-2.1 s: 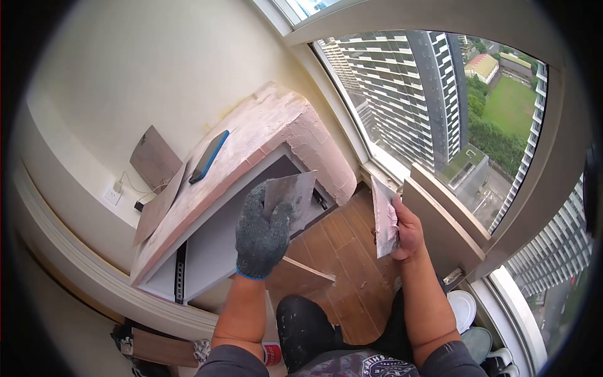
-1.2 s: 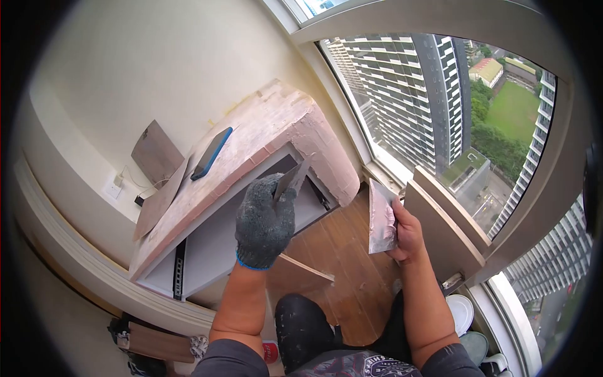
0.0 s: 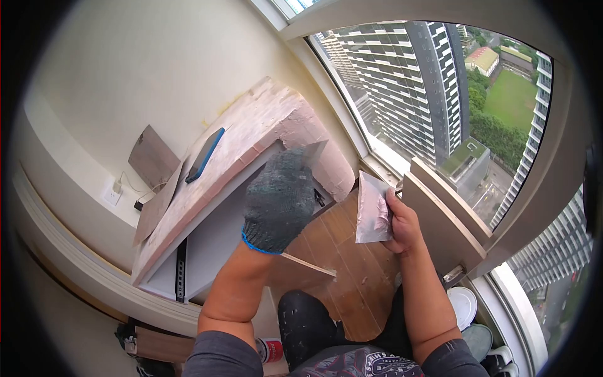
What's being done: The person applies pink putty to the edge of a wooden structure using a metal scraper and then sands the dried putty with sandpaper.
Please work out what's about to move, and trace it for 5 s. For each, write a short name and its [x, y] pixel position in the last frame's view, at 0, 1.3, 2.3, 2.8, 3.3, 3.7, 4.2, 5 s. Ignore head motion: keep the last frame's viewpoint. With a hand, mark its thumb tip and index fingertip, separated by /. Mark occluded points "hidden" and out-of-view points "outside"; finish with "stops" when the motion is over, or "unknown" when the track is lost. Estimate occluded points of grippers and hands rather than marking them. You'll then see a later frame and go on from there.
small metal scraper: [307, 157] [277, 284] [275, 288] [278, 286] [282, 285] [281, 287] [276, 287] [276, 288]
wide metal scraper: [374, 209] [339, 294] [371, 147] [349, 140] [346, 148] [349, 160] [373, 158] [351, 174]
left hand: [303, 172]/[296, 153] [266, 281]/[267, 260] [268, 280]/[278, 277] [273, 276]/[282, 275] [276, 274]/[284, 273] [273, 280]/[277, 275] [269, 283]/[273, 278] [270, 286]/[274, 282]
right hand: [391, 189]/[368, 192] [348, 277]/[335, 280] [374, 146]/[371, 147] [355, 140]/[353, 142] [354, 154]/[348, 152] [361, 174]/[351, 158] [377, 168]/[373, 161] [359, 191]/[352, 172]

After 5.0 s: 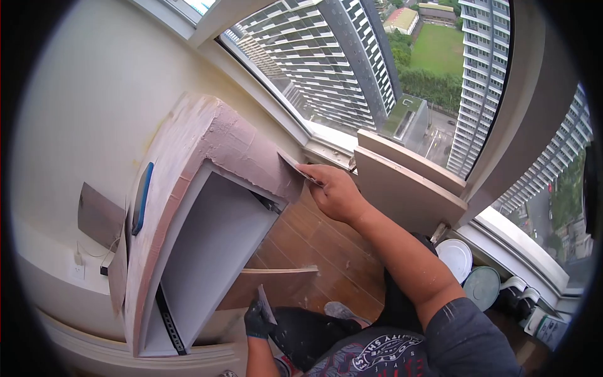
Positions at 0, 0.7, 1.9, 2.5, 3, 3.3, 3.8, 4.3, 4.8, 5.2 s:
wide metal scraper: [299, 170] [289, 219] [292, 219] [290, 211] [324, 175] [304, 136] [283, 140] [295, 165] [316, 151] [286, 143]
right hand: [313, 185]/[299, 167] [298, 234]/[289, 212] [301, 234]/[294, 214] [297, 229]/[291, 207] [328, 189]/[323, 172] [316, 143]/[309, 135] [299, 143]/[288, 137] [311, 186]/[297, 164] [327, 169]/[316, 152] [301, 149]/[290, 142]

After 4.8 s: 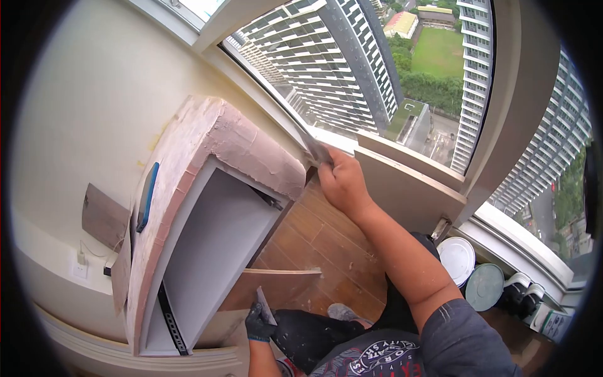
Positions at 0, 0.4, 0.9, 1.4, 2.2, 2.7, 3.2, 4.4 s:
small metal scraper: [266, 306] [266, 305] [266, 305] [266, 306] [265, 307] [266, 307] [267, 307] [396, 152]
wide metal scraper: [316, 148] [287, 142] [291, 170] [305, 193] [280, 206] [325, 186] [336, 196] [337, 155]
left hand: [254, 306]/[260, 305] [257, 304]/[261, 299] [254, 304]/[259, 300] [254, 306]/[258, 302] [256, 307]/[260, 303] [255, 307]/[259, 303] [255, 305]/[259, 302] [402, 167]/[395, 154]
right hand: [326, 165]/[315, 149] [301, 148]/[290, 142] [307, 192]/[296, 167] [316, 213]/[308, 189] [299, 226]/[288, 201] [326, 194]/[327, 186] [338, 208]/[336, 191] [337, 163]/[336, 156]

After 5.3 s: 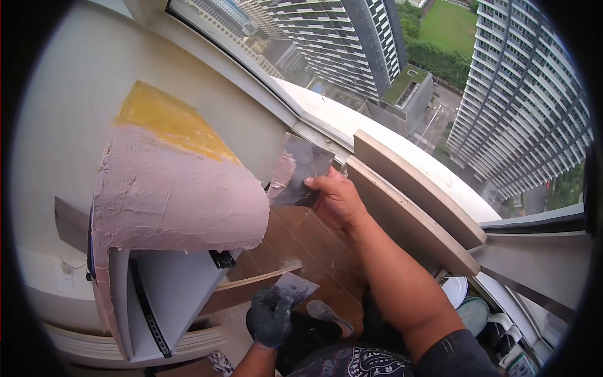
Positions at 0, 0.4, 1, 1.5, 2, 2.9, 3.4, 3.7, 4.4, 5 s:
small metal scraper: [294, 290] [263, 316] [267, 359] [258, 350] [88, 324] [89, 329] stops
wide metal scraper: [299, 172] [313, 220] [289, 363] [279, 351] [246, 141] [215, 146] [211, 160] [212, 212] [204, 188] [175, 197]
left hand: [288, 301]/[283, 293] [262, 335]/[260, 330] [284, 372]/[279, 370] [249, 336]/[243, 317] [73, 318]/[65, 298] [77, 312]/[68, 295] stops
right hand: [309, 179]/[301, 159] [351, 210]/[323, 202] outside/[286, 364] [279, 335]/[266, 333] [268, 146]/[255, 139] [247, 160]/[230, 143] [235, 175]/[221, 159] [251, 236]/[228, 198] [238, 213]/[214, 187] [208, 233]/[186, 191]

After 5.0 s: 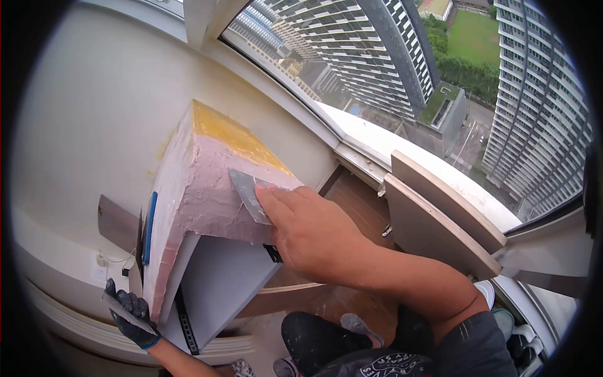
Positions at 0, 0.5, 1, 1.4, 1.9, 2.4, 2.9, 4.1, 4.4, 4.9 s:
wide metal scraper: [253, 195] [273, 162] [274, 197] [272, 158] [273, 138] [281, 144] [275, 175] [319, 215] [309, 167] [301, 179]
right hand: [277, 224]/[263, 191] [287, 169]/[283, 168] [301, 220]/[289, 192] [284, 160]/[283, 164] [283, 144]/[286, 148] [295, 154]/[291, 154] [289, 188]/[285, 175] [322, 233]/[324, 207] [312, 173]/[312, 161] [306, 184]/[303, 176]

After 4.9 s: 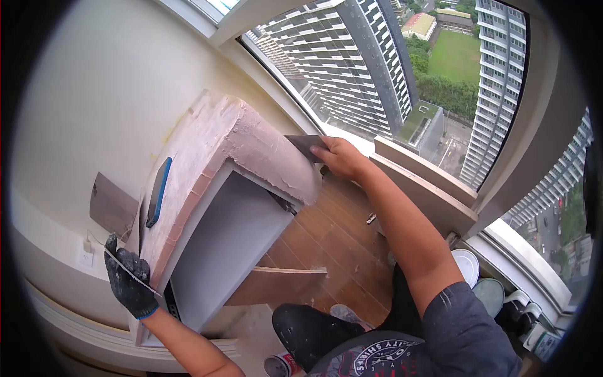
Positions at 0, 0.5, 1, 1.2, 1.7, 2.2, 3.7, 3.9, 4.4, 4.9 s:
small metal scraper: [125, 268] [129, 270] [126, 267] [124, 262] [290, 295] [241, 296] [132, 256] stops
wide metal scraper: [307, 147] [305, 191] [293, 214] [312, 201] [323, 249] [312, 285] [274, 127] [285, 96] [274, 113] [277, 139]
left hand: [116, 258]/[112, 237] [112, 260]/[110, 238] [110, 263]/[109, 239] [112, 269]/[106, 248] [295, 314]/[297, 295] [218, 293]/[218, 271] [123, 246]/[117, 229] [118, 244]/[120, 230] [117, 243]/[119, 229] [123, 246]/[116, 230]
right hand: [312, 149]/[308, 147] [314, 209]/[306, 186] [306, 232]/[297, 209] [313, 219]/[312, 196] [345, 250]/[329, 237] [320, 269]/[303, 274] [290, 145]/[281, 125] [292, 100]/[290, 101] [281, 120]/[276, 121] [294, 155]/[287, 130]

